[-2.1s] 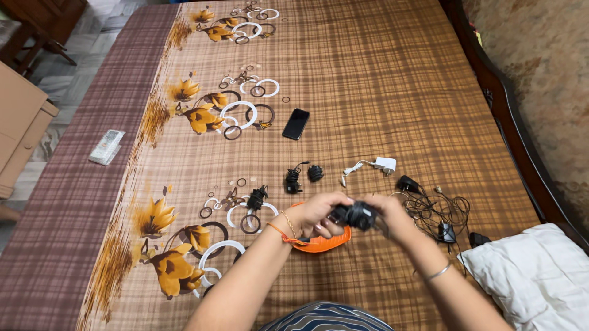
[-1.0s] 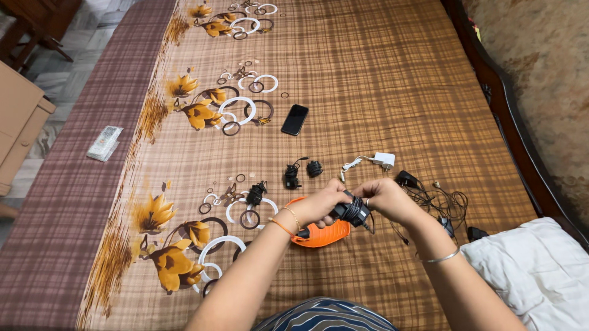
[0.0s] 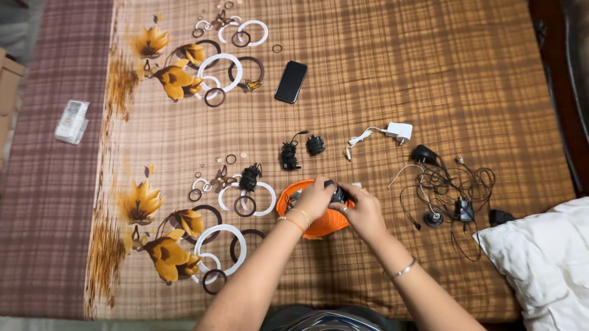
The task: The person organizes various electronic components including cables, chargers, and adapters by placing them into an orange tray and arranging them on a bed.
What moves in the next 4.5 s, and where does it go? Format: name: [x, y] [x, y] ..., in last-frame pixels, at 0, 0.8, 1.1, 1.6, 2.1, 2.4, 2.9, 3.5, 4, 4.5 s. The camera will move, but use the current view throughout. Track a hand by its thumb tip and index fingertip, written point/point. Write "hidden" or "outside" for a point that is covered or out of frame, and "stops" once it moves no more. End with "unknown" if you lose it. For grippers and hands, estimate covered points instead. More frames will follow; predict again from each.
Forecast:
black charger with thick coiled cord: [337, 193] [323, 159] [324, 158] [330, 162] stops
black two-pin charger with thin cord: [501, 218] [501, 218] [501, 218] [501, 218] [498, 213] [494, 211] outside [315, 32] outside [87, 161]
left hand: [334, 184]/[329, 184] [316, 166]/[312, 156] [314, 167]/[311, 157] [307, 160]/[308, 155] [359, 166]/[364, 162] [360, 191]/[366, 190] [404, 171]/[410, 163] [342, 39]/[341, 25] [13, 88]/[9, 88] [94, 139]/[101, 147]
right hand: [331, 206]/[339, 183] [328, 165]/[333, 162] [325, 166]/[331, 160] [395, 162]/[394, 160] [496, 213]/[507, 207] [485, 222]/[502, 212] [577, 180]/outside [501, 160]/[487, 154] [579, 182]/[568, 180] [502, 205]/[501, 199]

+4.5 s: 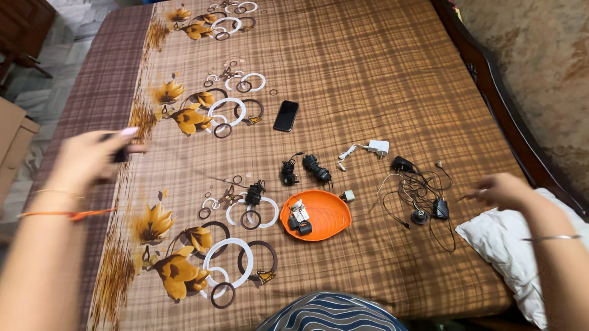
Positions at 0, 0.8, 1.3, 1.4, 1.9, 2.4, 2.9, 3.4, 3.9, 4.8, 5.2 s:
black two-pin charger with thin cord: [118, 151] [353, 172] [333, 148] [318, 133] [338, 135] [345, 164] [363, 178] [339, 165] [346, 182] [349, 186] [351, 190]
left hand: [126, 134]/[128, 145] [347, 157]/[345, 163] [334, 154]/[323, 146] [319, 134]/[312, 134] [319, 121]/[321, 131] [336, 150]/[325, 157] [354, 157]/[347, 166] [327, 152]/[324, 159] [341, 171]/[331, 171] [344, 177]/[334, 174] [342, 176]/[338, 181]
right hand: [471, 196]/[470, 193] [369, 143]/[365, 146] [362, 135]/[365, 138] [361, 136]/[363, 137] [351, 166]/[347, 162] [357, 157]/[364, 153] [369, 174]/[366, 166] [350, 196]/[350, 190] [351, 179]/[362, 177] [355, 190]/[359, 192] [362, 185]/[359, 183]

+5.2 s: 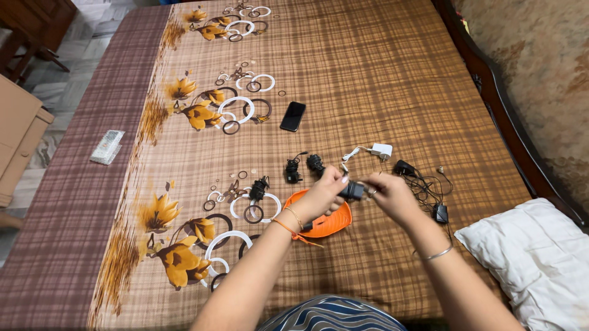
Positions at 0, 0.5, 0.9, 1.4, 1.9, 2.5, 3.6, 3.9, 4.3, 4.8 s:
black two-pin charger with thin cord: [352, 190] [339, 173] [346, 189] [358, 202] [350, 183] [343, 177] [345, 181] [343, 183] [338, 186] [344, 179]
left hand: [344, 177]/[340, 182] [328, 159]/[322, 161] [344, 177]/[335, 176] [352, 189]/[346, 194] [337, 171]/[336, 179] [334, 165]/[329, 168] [335, 173]/[343, 176] [337, 169]/[341, 175] [332, 173]/[335, 178] [328, 161]/[342, 171]
right hand: [364, 187]/[361, 185] [345, 205]/[344, 200] [364, 183]/[364, 180] [366, 198]/[361, 187] [353, 208]/[349, 199] [349, 211]/[349, 207] [346, 205]/[340, 193] [346, 202]/[342, 192] [339, 209]/[333, 198] [362, 192]/[358, 190]

